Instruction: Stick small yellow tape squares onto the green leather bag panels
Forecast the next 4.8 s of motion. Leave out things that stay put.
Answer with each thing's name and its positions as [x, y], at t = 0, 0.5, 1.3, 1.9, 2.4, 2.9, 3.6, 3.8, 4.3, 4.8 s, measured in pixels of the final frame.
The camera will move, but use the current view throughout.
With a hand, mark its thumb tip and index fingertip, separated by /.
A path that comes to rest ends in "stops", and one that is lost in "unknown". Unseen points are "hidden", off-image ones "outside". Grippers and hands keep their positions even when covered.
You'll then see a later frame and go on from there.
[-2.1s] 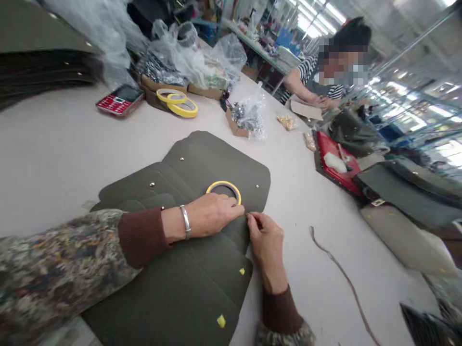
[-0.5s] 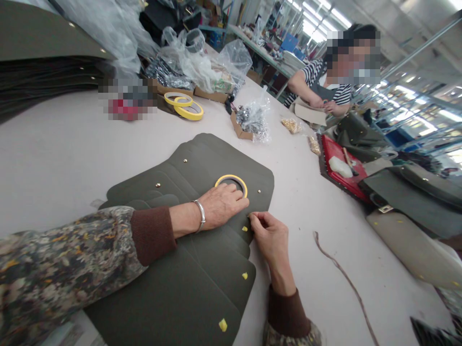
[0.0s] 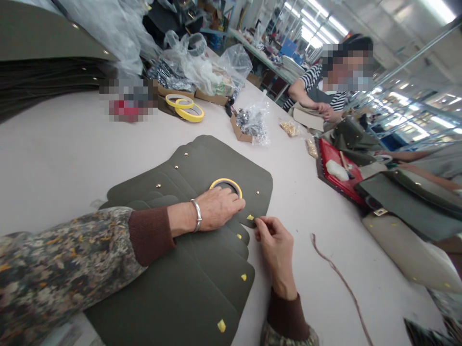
yellow tape roll: [226, 191] [228, 193] [233, 191] [236, 198] [240, 197] [227, 192] [227, 194] [227, 195] [233, 191] [238, 196]
small yellow tape square: [250, 218] [248, 211] [244, 225] [240, 237] [240, 237] [240, 237] [240, 237] [240, 237] hidden hidden
small yellow tape square: hidden hidden hidden hidden hidden [251, 211] [251, 209] [251, 210] [243, 226] [243, 226]
right hand: [258, 219]/[256, 220] [252, 216]/[248, 215] [252, 220]/[249, 239] [254, 221]/[246, 220] [258, 214]/[255, 217] [253, 210]/[251, 215] [257, 212]/[254, 213] [253, 212]/[249, 213] [252, 219]/[247, 219] [252, 216]/[246, 217]

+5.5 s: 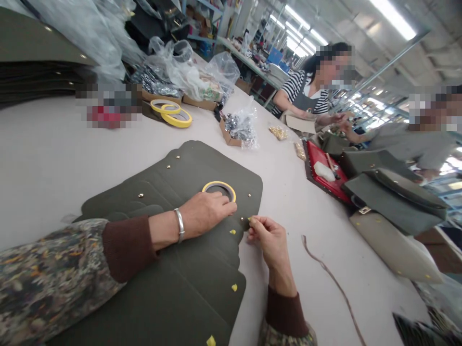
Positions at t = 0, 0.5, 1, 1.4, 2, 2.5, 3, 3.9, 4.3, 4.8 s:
yellow tape roll: [219, 194] [217, 196] [218, 198] [224, 197] [225, 200] [223, 197] [215, 192] [213, 197] [223, 197] [225, 202]
small yellow tape square: [250, 220] [239, 218] [240, 220] [238, 223] [235, 227] [233, 230] [233, 230] hidden hidden hidden
small yellow tape square: hidden hidden hidden hidden hidden hidden [242, 206] [238, 208] [237, 217] [234, 234]
left hand: [230, 214]/[227, 216] [227, 215]/[226, 216] [228, 217]/[227, 219] [232, 213]/[232, 216] [233, 218]/[243, 209] [233, 212]/[232, 218] [224, 210]/[223, 213] [222, 214]/[222, 217] [234, 214]/[232, 217] [237, 224]/[248, 208]
right hand: [250, 218]/[249, 222] [242, 219]/[239, 225] [244, 223]/[241, 225] [238, 225]/[239, 235] [241, 218]/[234, 218] [242, 214]/[239, 218] [245, 204]/[242, 208] [241, 210]/[238, 214] [237, 221]/[237, 226] [245, 224]/[243, 217]

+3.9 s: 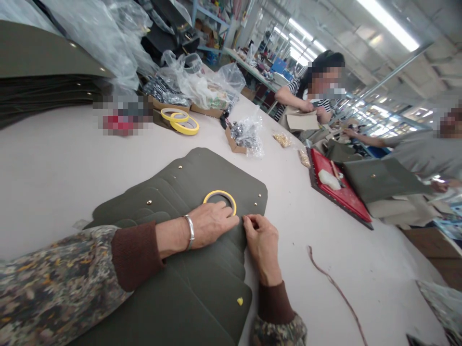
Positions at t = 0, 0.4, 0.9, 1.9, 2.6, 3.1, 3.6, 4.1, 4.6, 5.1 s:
yellow tape roll: [219, 205] [230, 206] [233, 211] [227, 202] [225, 208] [226, 210] [235, 213] [232, 212] [236, 215] [225, 204]
small yellow tape square: [244, 217] [243, 227] [241, 245] [241, 245] hidden hidden hidden hidden hidden hidden
small yellow tape square: hidden hidden hidden [252, 232] [243, 238] [245, 237] [240, 250] stops
left hand: [228, 223]/[227, 226] [241, 224]/[239, 227] [244, 235]/[255, 218] [235, 222]/[234, 225] [233, 230]/[232, 233] [233, 232]/[232, 237] [243, 232]/[254, 224] [240, 232]/[245, 232] [245, 233]/[244, 240] [233, 225]/[232, 228]
right hand: [247, 219]/[244, 223] [242, 230]/[242, 236] [252, 235]/[250, 227] [255, 232]/[254, 235] [247, 239]/[246, 238] [247, 240]/[243, 243] [253, 239]/[248, 237] [252, 236]/[245, 237] [260, 228]/[256, 233] [254, 223]/[250, 227]

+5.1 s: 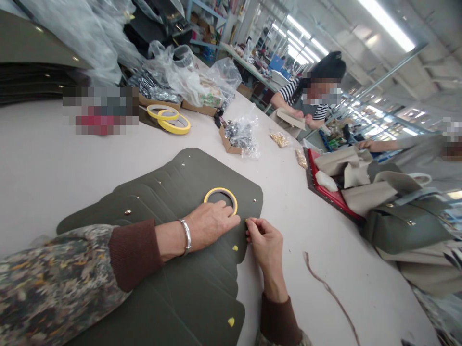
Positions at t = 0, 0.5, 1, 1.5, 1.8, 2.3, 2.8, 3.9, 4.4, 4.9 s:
small yellow tape square: [246, 221] [246, 221] [241, 233] [235, 249] stops
left hand: [229, 223]/[228, 226] [226, 226]/[225, 229] [232, 223]/[231, 225] [237, 227]/[248, 213] [238, 226]/[239, 225] [237, 224]/[234, 227] [233, 222]/[232, 224] [238, 230]/[251, 216] [239, 225]/[237, 227] [230, 224]/[229, 226]
right hand: [249, 221]/[246, 225] [251, 223]/[250, 223] [241, 231]/[239, 239] [245, 228]/[240, 225] [246, 230]/[241, 231] [255, 222]/[253, 227] [249, 223]/[250, 222] [247, 229]/[244, 224] [246, 229]/[242, 230] [257, 222]/[255, 225]

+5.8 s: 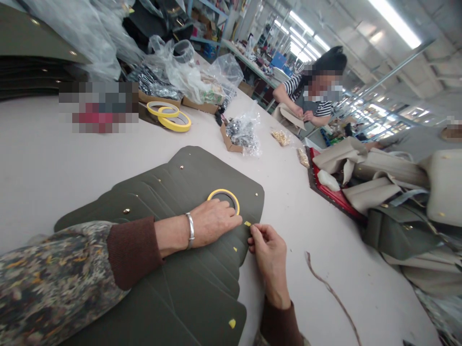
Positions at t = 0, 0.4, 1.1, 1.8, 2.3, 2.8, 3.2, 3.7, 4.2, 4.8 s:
yellow tape roll: [223, 204] [225, 203] [232, 208] [226, 198] [226, 198] [226, 202] [231, 204] [232, 207] [227, 201] [222, 199]
small yellow tape square: [247, 224] hidden hidden [240, 234] [240, 234] hidden hidden hidden hidden hidden
small yellow tape square: hidden hidden hidden [252, 221] [248, 219] [245, 228] [242, 238] [242, 238] [242, 238] hidden
small yellow tape square: hidden hidden hidden hidden hidden hidden hidden hidden [257, 221] [247, 220]
left hand: [231, 224]/[230, 226] [233, 222]/[233, 225] [238, 227]/[246, 222] [234, 217]/[233, 219] [234, 218]/[232, 219] [235, 220]/[234, 222] [239, 220]/[243, 219] [240, 225]/[246, 218] [238, 217]/[235, 219] [230, 218]/[227, 223]
right hand: [253, 226]/[250, 229] [248, 226]/[244, 230] [249, 229]/[241, 230] [256, 219]/[253, 222] [251, 220]/[253, 218] [250, 224]/[246, 225] [249, 231]/[244, 233] [248, 226]/[243, 227] [257, 218]/[255, 222] [249, 220]/[246, 224]

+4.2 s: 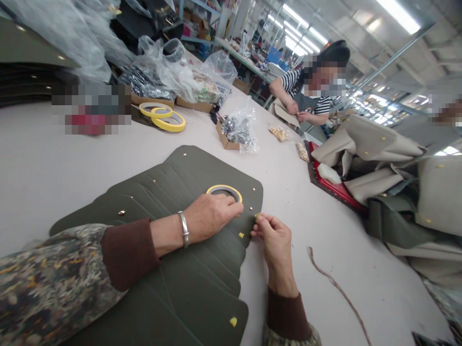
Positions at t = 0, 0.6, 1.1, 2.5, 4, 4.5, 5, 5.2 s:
yellow tape roll: [224, 198] [219, 197] [218, 197] [228, 199] [220, 192] [225, 190] [217, 195] [233, 187]
small yellow tape square: [256, 217] [246, 217] [245, 220] hidden [241, 243] stops
small yellow tape square: hidden hidden hidden hidden [245, 213] [241, 223] [238, 235] [238, 235]
right hand: [256, 214]/[254, 219] [248, 217]/[245, 221] [249, 222]/[246, 225] [247, 218]/[241, 216] [249, 213]/[245, 216] [248, 225]/[240, 227] [245, 231]/[236, 232] [252, 219]/[245, 221]

